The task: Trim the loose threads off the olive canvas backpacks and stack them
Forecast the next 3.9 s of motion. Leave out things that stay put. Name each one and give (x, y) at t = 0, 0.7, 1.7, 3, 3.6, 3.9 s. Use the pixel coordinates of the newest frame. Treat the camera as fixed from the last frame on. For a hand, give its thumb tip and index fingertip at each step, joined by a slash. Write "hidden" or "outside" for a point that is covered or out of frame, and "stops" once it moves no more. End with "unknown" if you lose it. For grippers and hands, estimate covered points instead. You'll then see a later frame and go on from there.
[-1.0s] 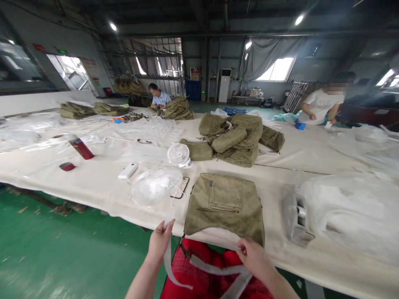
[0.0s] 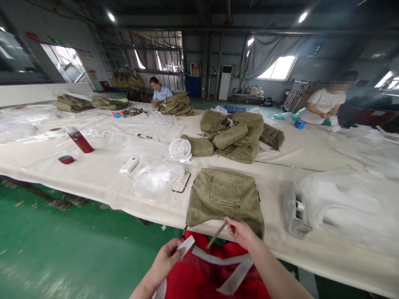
white wrapping strip: (183, 250) (193, 257) (207, 251) (224, 244) (221, 237) (231, 220)
left hand: (186, 246)/(182, 254) (202, 252)/(199, 258) (223, 234)/(222, 234) (237, 213)/(235, 219) (236, 211)/(234, 218) (235, 210)/(233, 219)

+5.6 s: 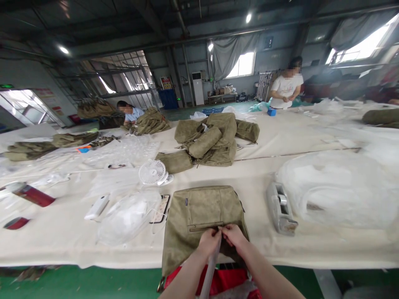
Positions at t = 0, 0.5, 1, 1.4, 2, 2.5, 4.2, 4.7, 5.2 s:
white wrapping strip: (212, 264) (209, 261) (212, 249) (215, 237) (213, 242) (211, 247) (214, 242) (210, 250) outside
right hand: (219, 227)/(225, 236) (217, 228)/(224, 239) (299, 208)/(300, 214) (291, 217)/(290, 220) unknown

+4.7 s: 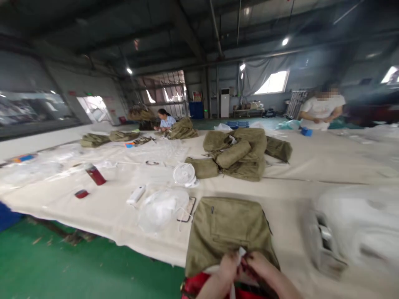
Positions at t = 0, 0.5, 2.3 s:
white wrapping strip: (238, 264) outside (237, 260)
right hand: (241, 261)/(243, 272) (242, 251)/(250, 268) (240, 256)/(245, 269)

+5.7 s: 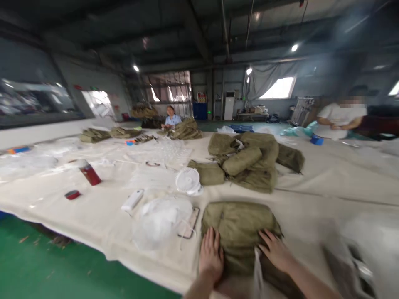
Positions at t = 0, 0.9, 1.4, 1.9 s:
olive canvas bag: (259, 174) (259, 174) (256, 176) (260, 165)
right hand: (264, 249)/(259, 237) (274, 200)/(272, 203) (256, 181)/(255, 185) (274, 155)/(271, 156)

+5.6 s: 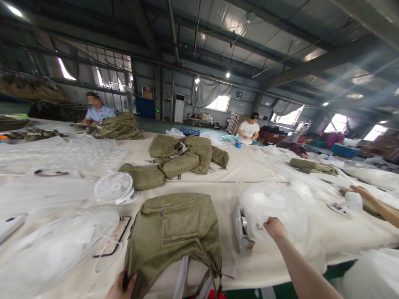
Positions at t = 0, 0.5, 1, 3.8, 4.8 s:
olive canvas bag: (178, 233) (180, 234) (179, 234) (181, 249) (182, 248)
white wrapping strip: hidden (259, 204) (189, 290) (163, 296) outside
left hand: (134, 271)/(131, 272) (124, 271)/(116, 265) outside/(189, 271) outside outside
right hand: (267, 223)/(266, 225) (251, 208)/(256, 206) outside/(181, 297) (186, 279)/(184, 272) (193, 271)/(191, 273)

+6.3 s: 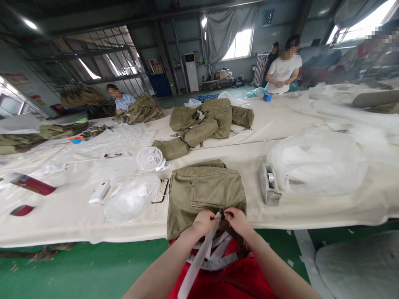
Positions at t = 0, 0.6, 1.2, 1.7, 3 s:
white wrapping strip: (201, 253) (207, 247) (207, 241) (214, 243) (212, 215)
left hand: (219, 220)/(215, 227) (221, 214)/(218, 219) (217, 204)/(217, 211) (216, 214)/(218, 208) (216, 210)/(215, 216)
right hand: (225, 215)/(223, 215) (222, 212)/(223, 218) (219, 208)/(219, 212) (219, 207)/(222, 212) (277, 189)/(275, 191)

